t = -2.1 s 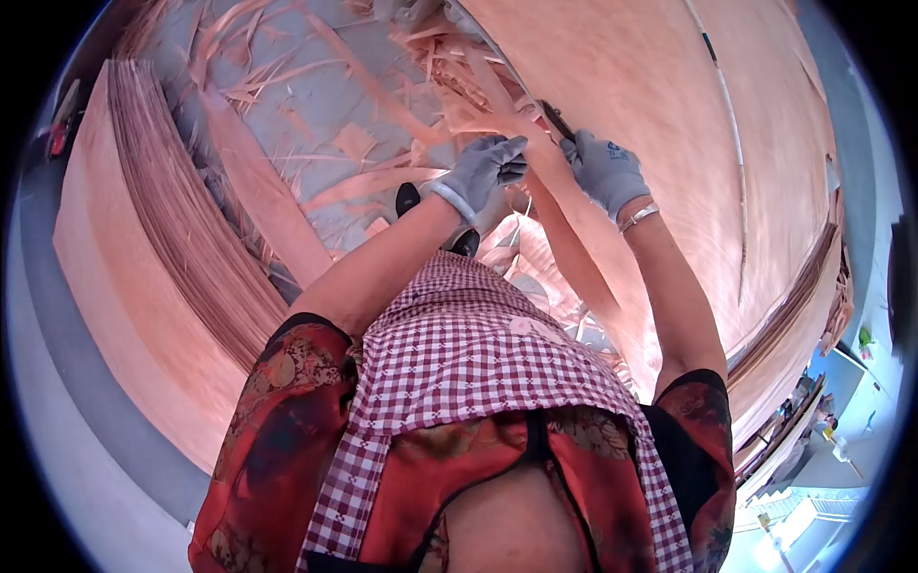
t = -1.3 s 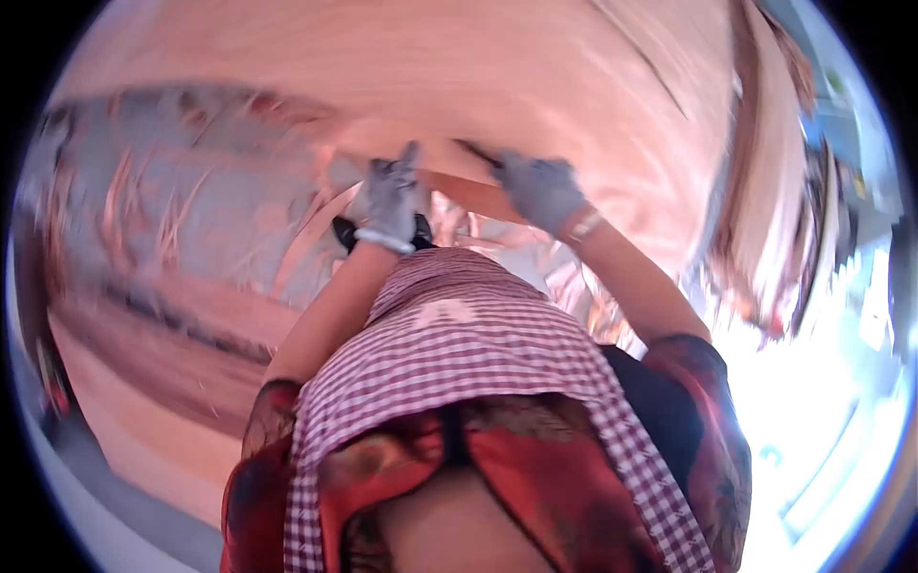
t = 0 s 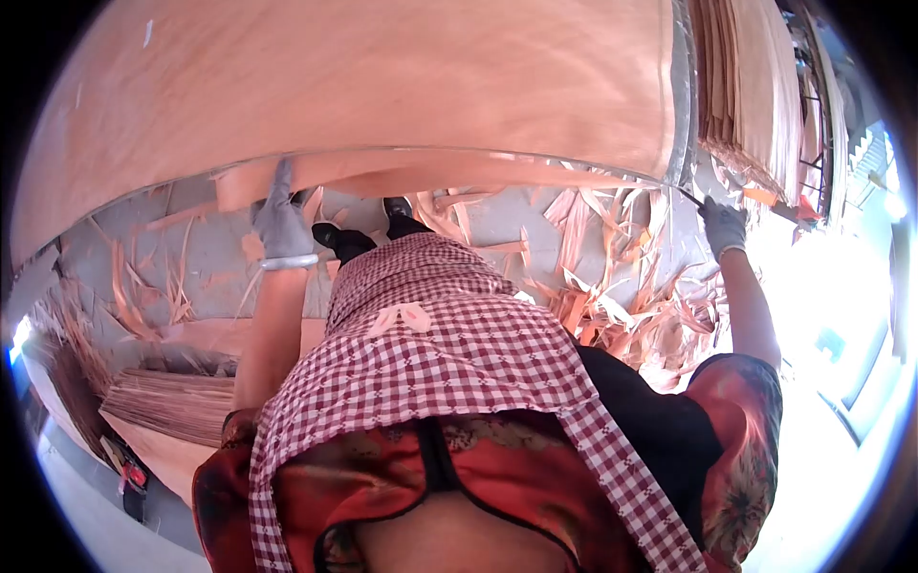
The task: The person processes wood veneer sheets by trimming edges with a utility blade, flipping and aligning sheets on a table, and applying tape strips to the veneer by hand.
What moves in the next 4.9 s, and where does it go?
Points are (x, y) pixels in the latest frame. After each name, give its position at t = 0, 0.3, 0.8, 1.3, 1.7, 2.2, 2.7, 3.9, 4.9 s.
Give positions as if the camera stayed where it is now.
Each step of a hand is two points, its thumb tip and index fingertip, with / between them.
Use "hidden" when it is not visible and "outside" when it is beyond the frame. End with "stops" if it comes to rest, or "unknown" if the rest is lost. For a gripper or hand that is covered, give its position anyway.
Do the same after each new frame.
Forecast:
dark utility knife: (690, 198) (719, 157) (288, 215) (121, 273) (47, 259) hidden hidden hidden hidden
narrow veneer strip: (409, 175) (373, 200) hidden hidden hidden hidden hidden hidden hidden
left hand: (296, 169)/(281, 165) (384, 243)/(391, 224) (252, 353)/(261, 353) (159, 374)/(162, 368) (122, 363)/(121, 353) (142, 371)/(146, 370) (53, 343)/(54, 338) unknown
right hand: (706, 208)/(709, 210) (697, 165)/(690, 164) (290, 226)/(298, 216) (124, 283)/(130, 281) (51, 268)/(53, 267) unknown

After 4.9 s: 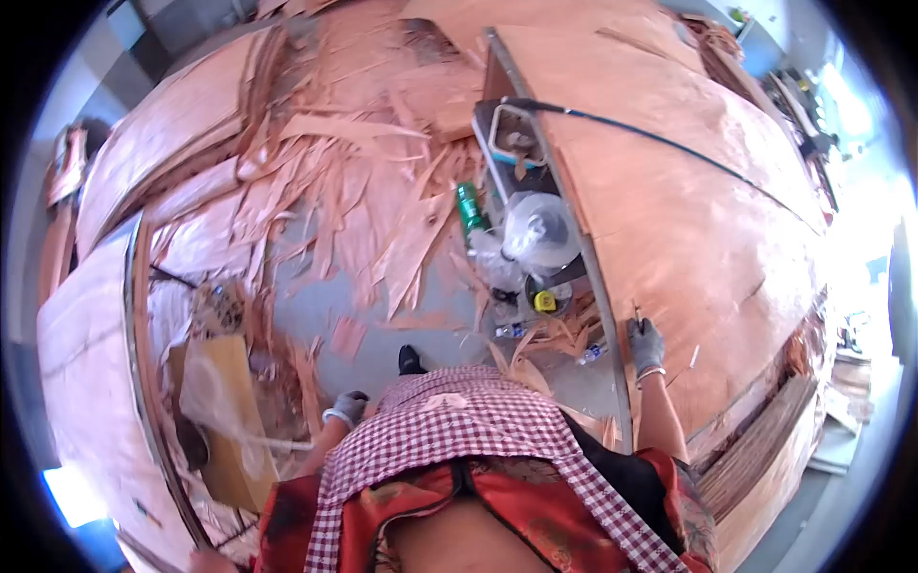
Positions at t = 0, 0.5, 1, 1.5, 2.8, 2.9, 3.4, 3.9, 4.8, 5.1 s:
dark utility knife: (638, 315) (635, 313) (649, 250) (641, 245) hidden hidden hidden (551, 216) (625, 210) (630, 299)
long blue rod with black handle: (681, 148) (681, 148) (641, 160) (695, 280) (642, 221) (614, 192) (500, 83) (589, 200) (563, 272) (552, 298)
large veneer sheet with white tape strips: (717, 244) (717, 244) (717, 244) (717, 244) (717, 244) (717, 244) (688, 185) (715, 92) (712, 212) (725, 288)
left hand: (362, 402)/(367, 400) (427, 144)/(429, 145) (522, 119)/(525, 114) (528, 50)/(533, 45) (615, 165)/(619, 161) (618, 151)/(617, 148) (585, 92)/(581, 86) (694, 27)/(700, 40) (648, 123)/(650, 132) (725, 246)/(709, 224)
right hand: (630, 322)/(638, 334) (634, 321)/(639, 330) (629, 244)/(629, 244) (630, 232)/(624, 236) (521, 272)/(522, 277) (511, 267)/(513, 272) (473, 234)/(480, 235) (535, 203)/(542, 215) (609, 210)/(633, 219) (608, 292)/(630, 297)

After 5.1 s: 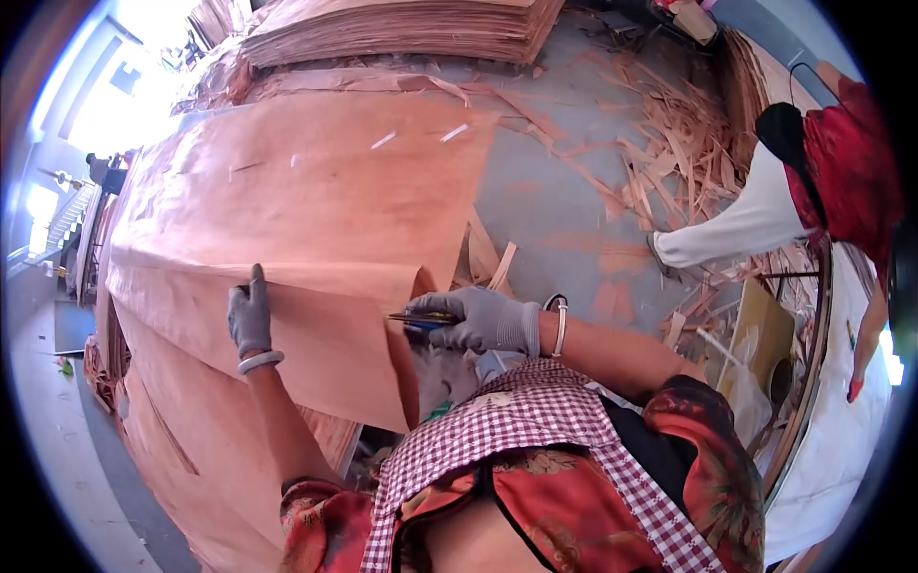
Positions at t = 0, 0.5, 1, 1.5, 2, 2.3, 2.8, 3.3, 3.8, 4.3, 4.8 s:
dark utility knife: (413, 318) (529, 74) outside outside outside outside outside outside outside outside outside
long blue rod with black handle: (430, 324) (518, 81) outside outside outside outside outside outside outside outside hidden
large veneer sheet with white tape strips: (294, 236) (317, 160) (383, 36) outside outside outside (459, 2) (464, 1) outside outside outside
left hand: (257, 268)/(255, 295) (385, 56)/(347, 73) outside outside outside outside outside outside outside/(510, 5) (503, 3)/(505, 1) outside
right hand: (434, 345)/(409, 317) (540, 84)/(515, 84) outside outside outside outside outside outside outside outside outside

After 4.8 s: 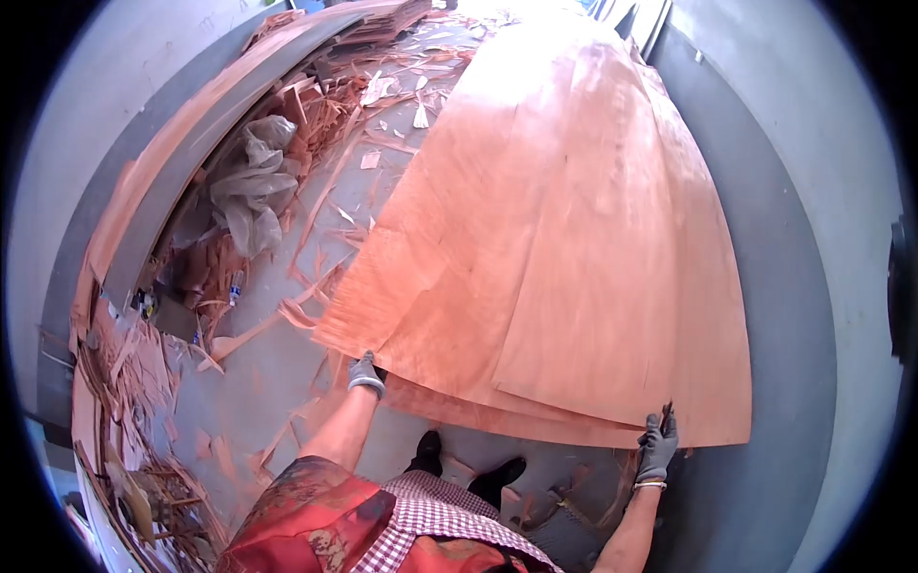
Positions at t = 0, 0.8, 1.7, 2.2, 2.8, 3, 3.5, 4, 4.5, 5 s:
dark utility knife: (667, 418) (662, 412) (671, 426) (677, 443) (684, 464) (686, 471) (667, 473) (647, 475) (625, 476) hidden
long blue rod with black handle: hidden hidden hidden (643, 463) (640, 456) (681, 465) (678, 373) (759, 374) (649, 324) (385, 182)
large veneer sheet with white tape strips: (552, 251) (507, 311) (526, 370) (540, 352) (625, 303) (638, 312) (610, 292) (620, 284) (347, 128) (347, 128)
left hand: (369, 350)/(365, 345) (376, 379)/(383, 382) (371, 385)/(376, 386) (370, 390)/(372, 393) (471, 417)/(488, 400) (472, 417)/(486, 399) (472, 421)/(486, 401) (473, 442)/(474, 431) (407, 442)/(417, 435) unknown
right hand: (653, 415)/(664, 406) (644, 415)/(648, 409) (653, 431)/(663, 424) (628, 476)/(635, 473) (632, 458)/(634, 460) (673, 469)/(672, 472) (637, 512)/(636, 514) (734, 527)/(742, 519) (608, 472)/(610, 479) (405, 384)/(411, 394)

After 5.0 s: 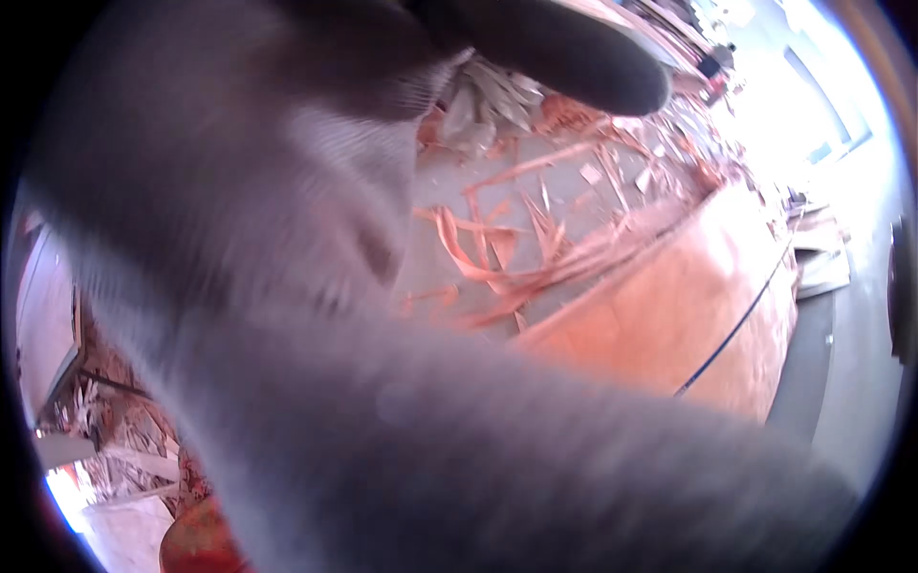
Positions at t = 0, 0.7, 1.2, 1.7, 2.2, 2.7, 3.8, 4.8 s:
dark utility knife: hidden hidden (481, 60) (386, 19) (347, 2) hidden (307, 16) (304, 25)
long blue rod with black handle: (739, 327) (629, 51) outside outside outside outside outside outside
large reddish veneer sheet: hidden outside outside outside outside outside outside (365, 20)
right hand: (626, 426)/(624, 436) (580, 144)/(580, 149) (464, 65)/(464, 72) (373, 26)/(375, 30) (337, 7)/(338, 11) (274, 17)/(274, 22) (301, 20)/(304, 20) (297, 28)/(298, 29)

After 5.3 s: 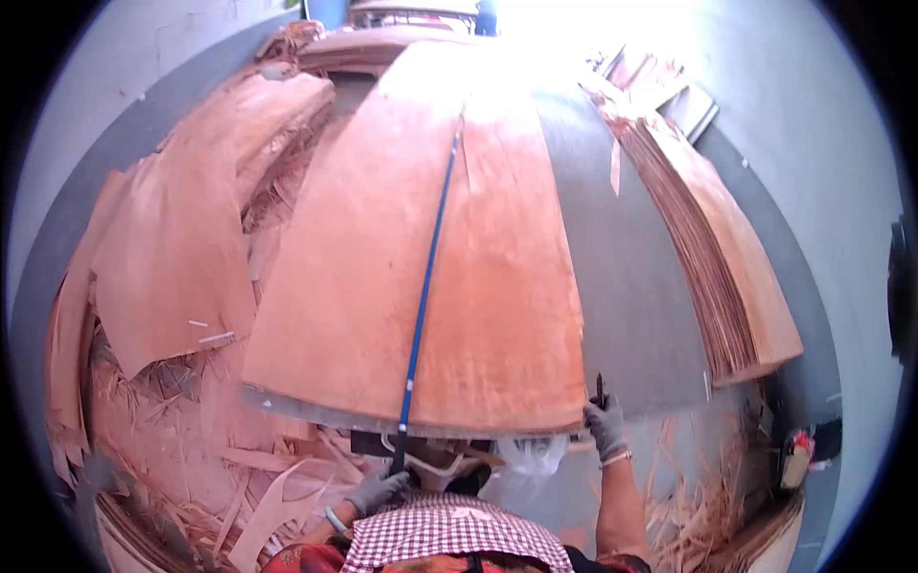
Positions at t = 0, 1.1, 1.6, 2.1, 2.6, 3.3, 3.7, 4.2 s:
dark utility knife: (600, 391) (371, 353) (462, 372) hidden hidden hidden hidden hidden
long blue rod with black handle: (429, 272) (421, 437) (431, 436) (404, 443) (329, 432) (409, 363) (697, 394) (696, 422)
large reddish veneer sheet: (430, 258) (370, 247) (379, 276) (360, 270) (355, 225) (334, 170) (397, 110) (431, 264)
left hand: (407, 476)/(406, 473) (430, 459)/(431, 458) (441, 455)/(443, 447) (310, 421)/(309, 410) (229, 369)/(227, 362) (165, 314)/(162, 314) (117, 213)/(114, 200) (584, 455)/(599, 422)
right hand: (587, 402)/(591, 401) (376, 370)/(366, 361) (446, 386)/(450, 384) (397, 338)/(388, 344) (310, 300)/(289, 326) (352, 234)/(321, 255) (647, 257)/(635, 258) (684, 385)/(686, 390)

